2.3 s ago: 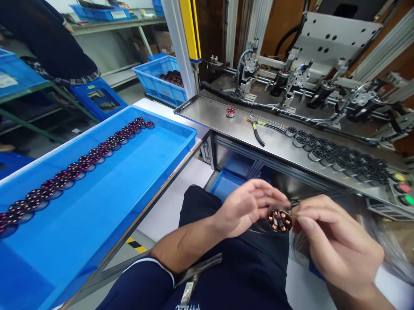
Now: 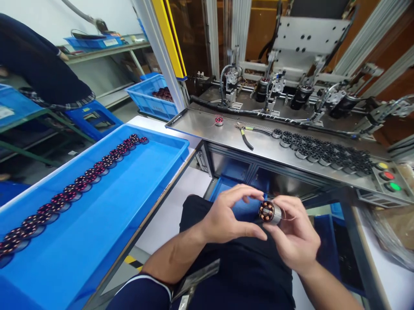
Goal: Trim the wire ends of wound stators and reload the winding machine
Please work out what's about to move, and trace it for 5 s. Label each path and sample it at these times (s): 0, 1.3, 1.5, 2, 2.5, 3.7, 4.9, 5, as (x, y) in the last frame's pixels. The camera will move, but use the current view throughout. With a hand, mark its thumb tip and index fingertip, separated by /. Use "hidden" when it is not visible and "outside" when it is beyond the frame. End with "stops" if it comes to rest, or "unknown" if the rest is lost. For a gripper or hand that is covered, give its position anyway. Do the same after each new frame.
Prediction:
copper-wound stator: (270, 213) (267, 213) (265, 221) (256, 216) (232, 198) (232, 191) (240, 202) (239, 202)
green-and-black cutting pliers: (245, 133) (245, 133) (245, 133) (245, 133) (245, 133) (265, 222) (261, 227) (260, 228)
left hand: (270, 243)/(265, 194) (264, 219)/(282, 202) (264, 230)/(279, 217) (255, 222)/(264, 211) (236, 212)/(235, 191) (239, 202)/(237, 183) (244, 209)/(245, 195) (243, 207)/(244, 196)
right hand: (265, 222)/(273, 204) (276, 220)/(276, 223) (282, 210)/(282, 215) (266, 221)/(264, 221) (254, 146)/(257, 140) (258, 238)/(258, 213) (262, 239)/(253, 216) (261, 240)/(252, 215)

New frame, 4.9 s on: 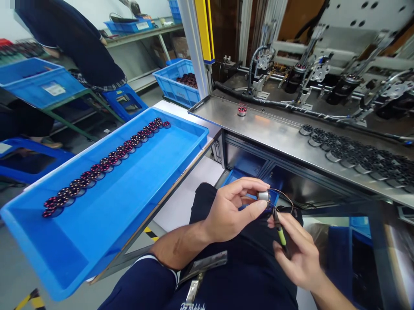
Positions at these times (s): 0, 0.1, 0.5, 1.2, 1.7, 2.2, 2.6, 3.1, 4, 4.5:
copper-wound stator: (263, 198) (262, 198) (259, 198) (262, 202) (264, 203) (270, 207) (269, 206) (266, 204) (251, 197) (165, 151)
green-and-black cutting pliers: (279, 227) (277, 228) (274, 224) (276, 222) (286, 220) (292, 241) (289, 238) (288, 235) (301, 144) (287, 134)
left hand: (267, 206)/(269, 191) (266, 203)/(268, 192) (263, 203)/(266, 195) (265, 210)/(270, 202) (265, 216)/(272, 190) (264, 213)/(276, 206) (262, 212)/(275, 197) (261, 210)/(274, 194) (248, 219)/(241, 172) (173, 153)/(167, 144)
right hand: (276, 239)/(273, 214) (276, 240)/(271, 213) (272, 235)/(269, 209) (274, 233)/(272, 207) (282, 235)/(280, 207) (299, 280)/(287, 231) (294, 276)/(285, 229) (289, 265)/(280, 224) (294, 161)/(296, 138) unknown

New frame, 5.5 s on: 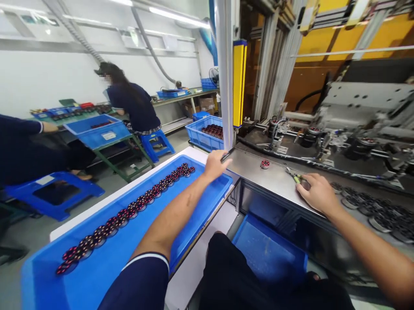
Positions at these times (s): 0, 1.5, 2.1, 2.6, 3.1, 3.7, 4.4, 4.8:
red-wound stator: (265, 164) outside (330, 303) (327, 298) outside outside outside outside
green-and-black cutting pliers: (297, 178) (300, 187) stops
left hand: (229, 160)/(227, 154) outside/(355, 301) outside/(329, 271) outside/(323, 270) outside/(349, 298) outside/(353, 306) outside outside/(346, 304)
right hand: (297, 183)/(299, 178) outside outside outside outside outside outside outside

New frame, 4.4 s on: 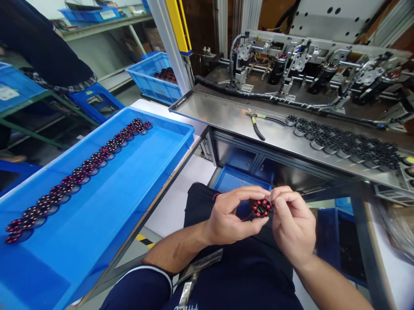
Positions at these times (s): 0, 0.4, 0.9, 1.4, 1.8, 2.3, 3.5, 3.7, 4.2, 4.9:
red-wound stator: (262, 208) (257, 203) (260, 208) (261, 212) (267, 214) (270, 213) (274, 208) (274, 212) (276, 214) (278, 212)
left hand: (268, 220)/(269, 197) (266, 222)/(264, 193) (267, 227)/(269, 197) (269, 225)/(268, 199) (277, 239)/(274, 205) (283, 239)/(276, 201) (262, 225)/(260, 210) (267, 215)/(272, 207) (269, 232)/(262, 196) (280, 222)/(274, 202)
right hand: (275, 200)/(275, 206) (271, 213)/(273, 215) (280, 214)/(279, 218) (275, 226)/(274, 227) (274, 234)/(279, 211) (280, 223)/(282, 223) (287, 207)/(285, 216) (289, 216)/(285, 219) (291, 213)/(289, 219) (286, 223)/(291, 211)

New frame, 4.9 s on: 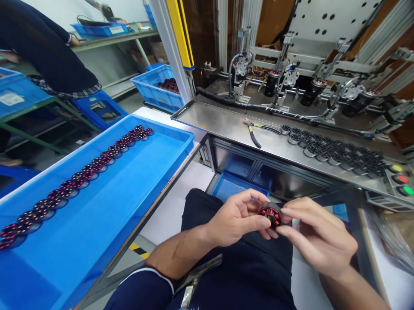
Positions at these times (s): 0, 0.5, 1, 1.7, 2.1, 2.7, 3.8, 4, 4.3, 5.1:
red-wound stator: (270, 215) hidden hidden (263, 197) (265, 215) (271, 216) (262, 186) (267, 193) (274, 204) (271, 203)
left hand: (272, 224)/(268, 206) (252, 237)/(258, 208) (253, 230)/(250, 197) (261, 216)/(255, 189) (265, 190)/(283, 235) (264, 185)/(285, 235) (262, 201)/(253, 185) (266, 211)/(257, 193) (273, 232)/(270, 181) (276, 220)/(278, 195)

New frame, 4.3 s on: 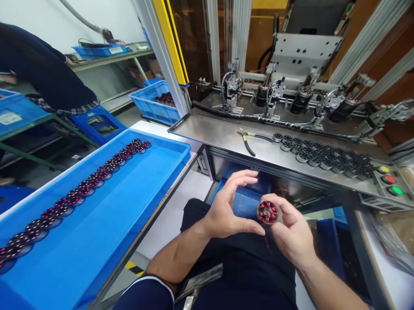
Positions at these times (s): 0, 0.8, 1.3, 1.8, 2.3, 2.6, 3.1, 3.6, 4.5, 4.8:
red-wound stator: (268, 212) (265, 211) (266, 215) (267, 226) (242, 204) (228, 197) (229, 195) (246, 199) (244, 204) (244, 206)
green-and-black cutting pliers: (246, 139) (246, 139) (246, 139) (246, 139) (246, 139) (245, 137) (274, 146) (265, 227) stops
left hand: (268, 241)/(262, 190) (271, 228)/(271, 203) (274, 232)/(275, 207) (268, 238)/(283, 220) (248, 218)/(247, 198) (236, 208)/(232, 188) (236, 208)/(233, 187) (254, 211)/(250, 190) (246, 208)/(248, 197) (248, 210)/(250, 201)
right hand: (270, 222)/(264, 203) (279, 215)/(281, 219) (298, 215)/(302, 220) (276, 225)/(284, 237) (261, 152)/(264, 145) (238, 147)/(245, 132) (272, 153)/(264, 150) (262, 242)/(258, 215) (264, 245)/(256, 217) (265, 245)/(256, 217)

